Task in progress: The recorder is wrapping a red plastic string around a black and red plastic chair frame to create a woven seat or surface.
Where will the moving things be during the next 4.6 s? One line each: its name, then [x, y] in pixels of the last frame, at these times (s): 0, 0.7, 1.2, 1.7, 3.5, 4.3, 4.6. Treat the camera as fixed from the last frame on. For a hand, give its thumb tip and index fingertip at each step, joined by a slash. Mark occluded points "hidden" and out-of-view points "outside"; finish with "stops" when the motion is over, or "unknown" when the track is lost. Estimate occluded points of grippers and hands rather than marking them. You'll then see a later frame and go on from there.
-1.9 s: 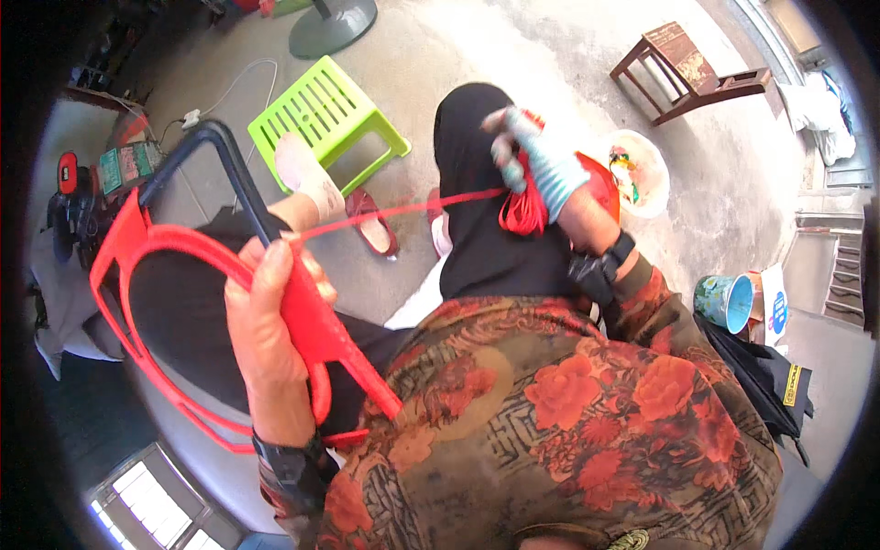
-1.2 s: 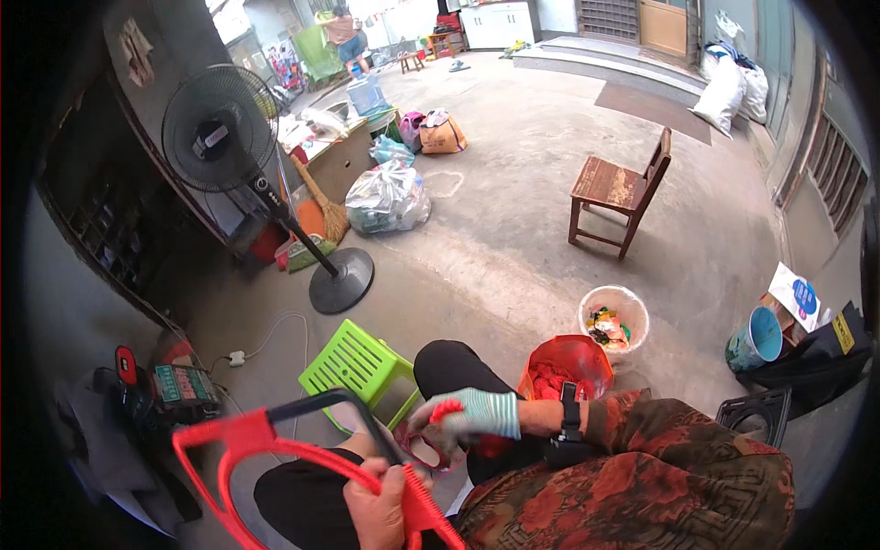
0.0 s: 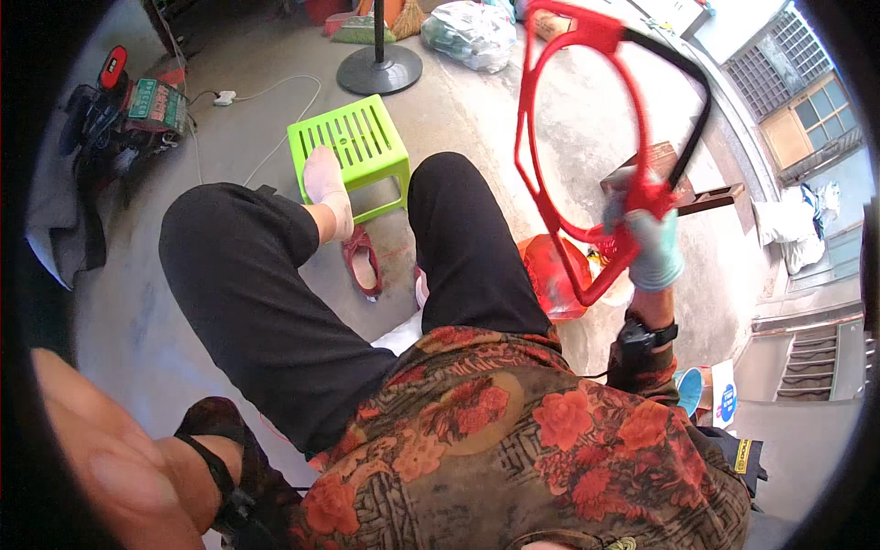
red and black chair frame: [605, 144] [454, 238] [475, 227] [476, 227] [474, 232] [481, 229] [482, 229]
bundle of red plastic string: [633, 206] [450, 293] [469, 266] [472, 261] [447, 269] [455, 269] [456, 269]
right hand: [633, 214]/[617, 180] [442, 298]/[468, 276] [455, 279]/[483, 260] [457, 276]/[486, 257] [442, 281]/[463, 264] [447, 283]/[471, 265] [448, 284]/[472, 266]

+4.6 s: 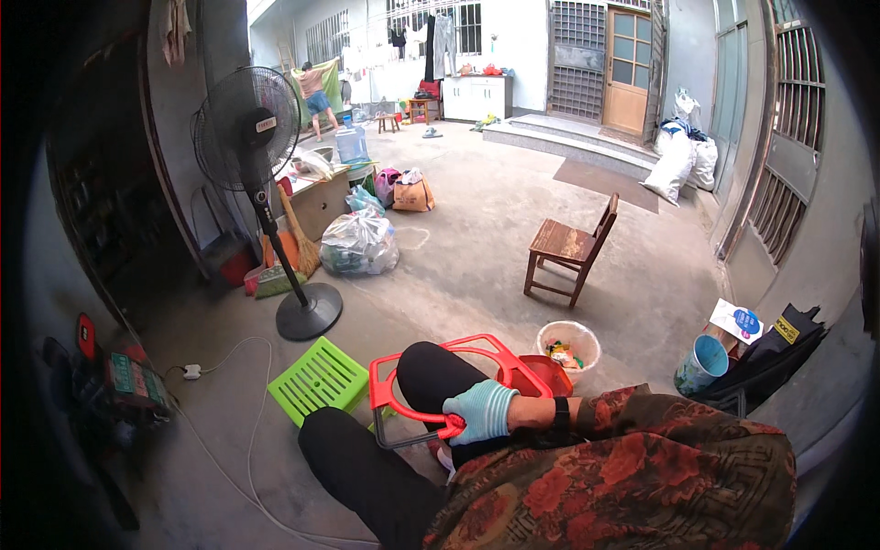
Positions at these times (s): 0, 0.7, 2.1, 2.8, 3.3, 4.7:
red and black chair frame: [451, 389] [443, 387] [357, 482] [292, 356] [329, 489] [328, 472]
bundle of red plastic string: [452, 425] [459, 415] [421, 440] [396, 387] [417, 478] [367, 368]
left hand: [360, 439]/[357, 431] outside [346, 490]/[351, 482] [244, 542]/[239, 526] [343, 468]/[347, 460] [338, 431]/[356, 426]
right hand: [453, 437]/[462, 416] [460, 429]/[462, 405] [427, 491]/[411, 491] [365, 395]/[359, 380] [360, 485]/[368, 485] [370, 399]/[358, 379]

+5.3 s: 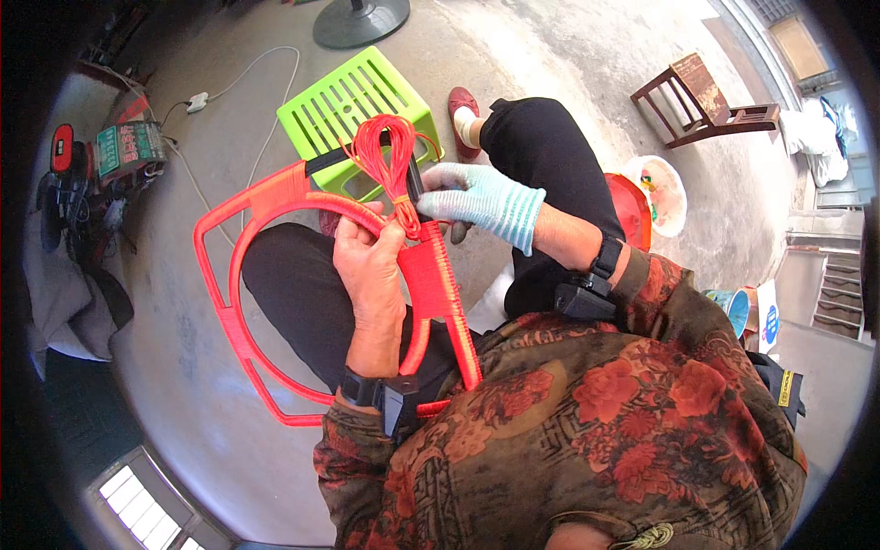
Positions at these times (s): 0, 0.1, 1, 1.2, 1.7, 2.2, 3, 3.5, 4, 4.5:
red and black chair frame: [330, 282] [332, 279] [327, 286] [325, 289] stops
bundle of red plastic string: [389, 168] [385, 165] [473, 141] [535, 178] [495, 184] [596, 130] [368, 198] [359, 184] [640, 124] [469, 222]
left hand: [394, 219]/[382, 206] [391, 217]/[383, 205] [405, 228]/[396, 209] [404, 230]/[392, 206] [403, 230]/[396, 220] [381, 224]/[385, 232] [383, 222]/[376, 204] [379, 217]/[366, 198] [384, 224]/[384, 221] [362, 213]/[372, 207]
right hand: [418, 203]/[420, 197] [404, 215]/[413, 206] [507, 115]/[484, 116] [540, 126]/[486, 134] [453, 212]/[449, 204] [624, 79]/[607, 87] [376, 172]/[365, 189] [355, 201]/[364, 179] [655, 100]/[646, 94] [429, 221]/[432, 231]

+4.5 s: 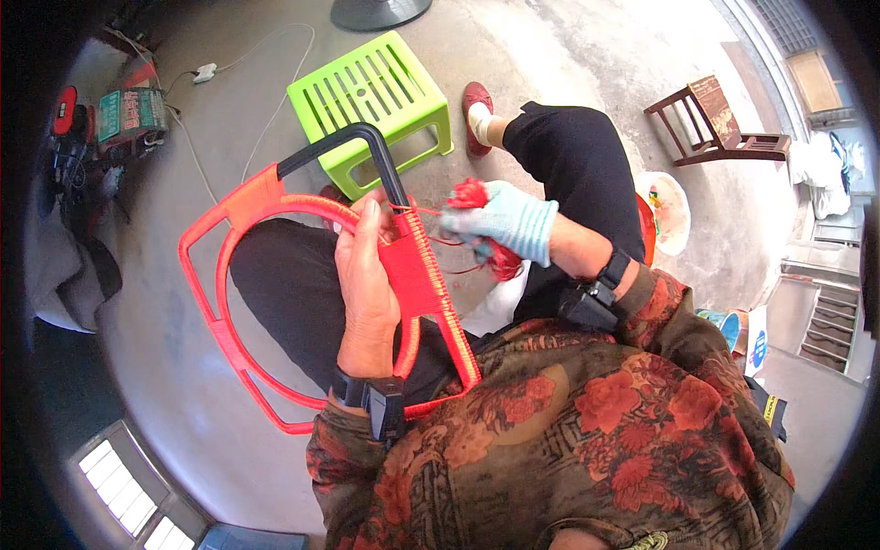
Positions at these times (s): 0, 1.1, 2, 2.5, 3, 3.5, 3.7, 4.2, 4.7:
bundle of red plastic string: [484, 224] [400, 147] [662, 176] [479, 204] [536, 163] [388, 193] [380, 183] [406, 168] [609, 157]
left hand: [374, 204]/[385, 199] [377, 215]/[364, 195] [401, 228]/[392, 209] [400, 219]/[390, 205] [392, 211]/[393, 212] [391, 214]/[384, 196] [394, 211]/[388, 192] [385, 214]/[373, 191] [385, 214]/[387, 211]
right hand: [444, 219]/[444, 229] [401, 209]/[369, 199] [677, 112]/[643, 125] [434, 210]/[441, 216] [519, 116]/[509, 129] [407, 163]/[395, 186] [386, 197]/[391, 144] [416, 165]/[408, 150] [609, 110]/[598, 118]

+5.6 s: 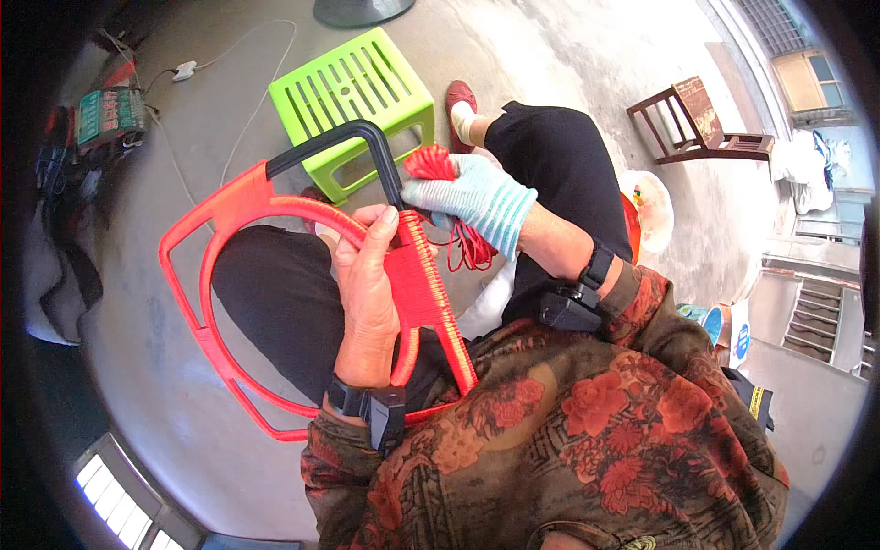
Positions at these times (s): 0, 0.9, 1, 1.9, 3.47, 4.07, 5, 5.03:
red and black chair frame: [308, 286] [284, 268] [286, 259] [313, 322] [293, 302] [295, 306] [294, 313] [294, 314]
bundle of red plastic string: [451, 203] [585, 206] [574, 209] [574, 190] [599, 227] stops
left hand: [387, 213]/[388, 212] [317, 217]/[336, 225] [320, 212]/[334, 211] [376, 271]/[390, 269] [371, 242]/[382, 241] [376, 250]/[383, 245] [372, 255]/[378, 252] [371, 256]/[378, 252]
right hand: [408, 190]/[413, 198] [566, 169]/[557, 176] [556, 174]/[548, 179] [562, 153]/[559, 168] [599, 200]/[595, 202] stops

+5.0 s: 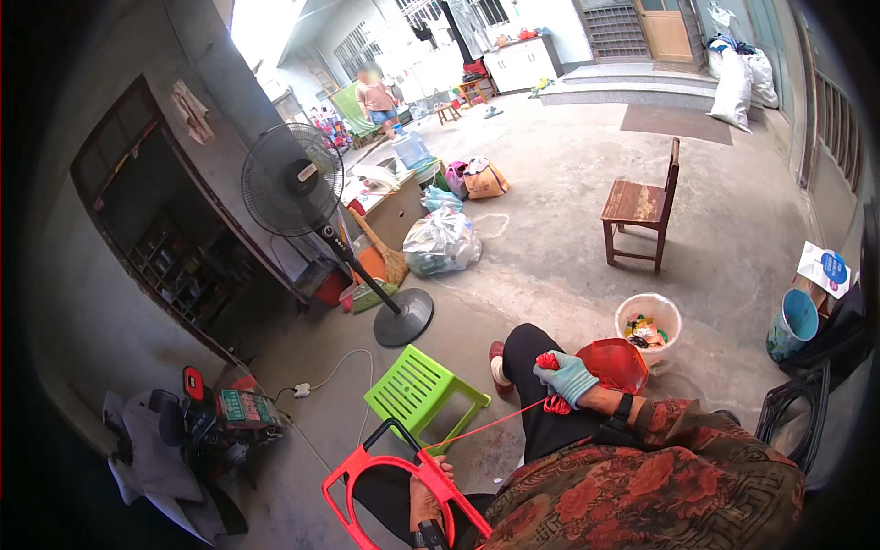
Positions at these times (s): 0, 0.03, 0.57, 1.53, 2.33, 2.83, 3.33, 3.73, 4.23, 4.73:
red and black chair frame: [395, 498] [394, 498] [395, 496] [393, 492] [401, 498] [385, 491] [337, 423] [417, 454] [411, 460] [410, 462]
bundle of red plastic string: [551, 382] [552, 383] [553, 379] [553, 378] [592, 323] [560, 379] [554, 381] stops
left hand: [434, 461]/[441, 461] [434, 462]/[441, 461] [434, 457]/[442, 458] [434, 457]/[441, 458] [410, 457]/[419, 451] [386, 458]/[399, 454] [448, 469]/[447, 438] [444, 479]/[421, 452] [455, 481]/[431, 458] [457, 486]/[431, 464]
right hand: [535, 369]/[540, 372] [535, 369]/[540, 372] [536, 365]/[541, 368] [536, 364]/[540, 367] [593, 285]/[584, 292] [536, 361]/[542, 369] [535, 359]/[537, 368] [529, 367]/[533, 375] stops

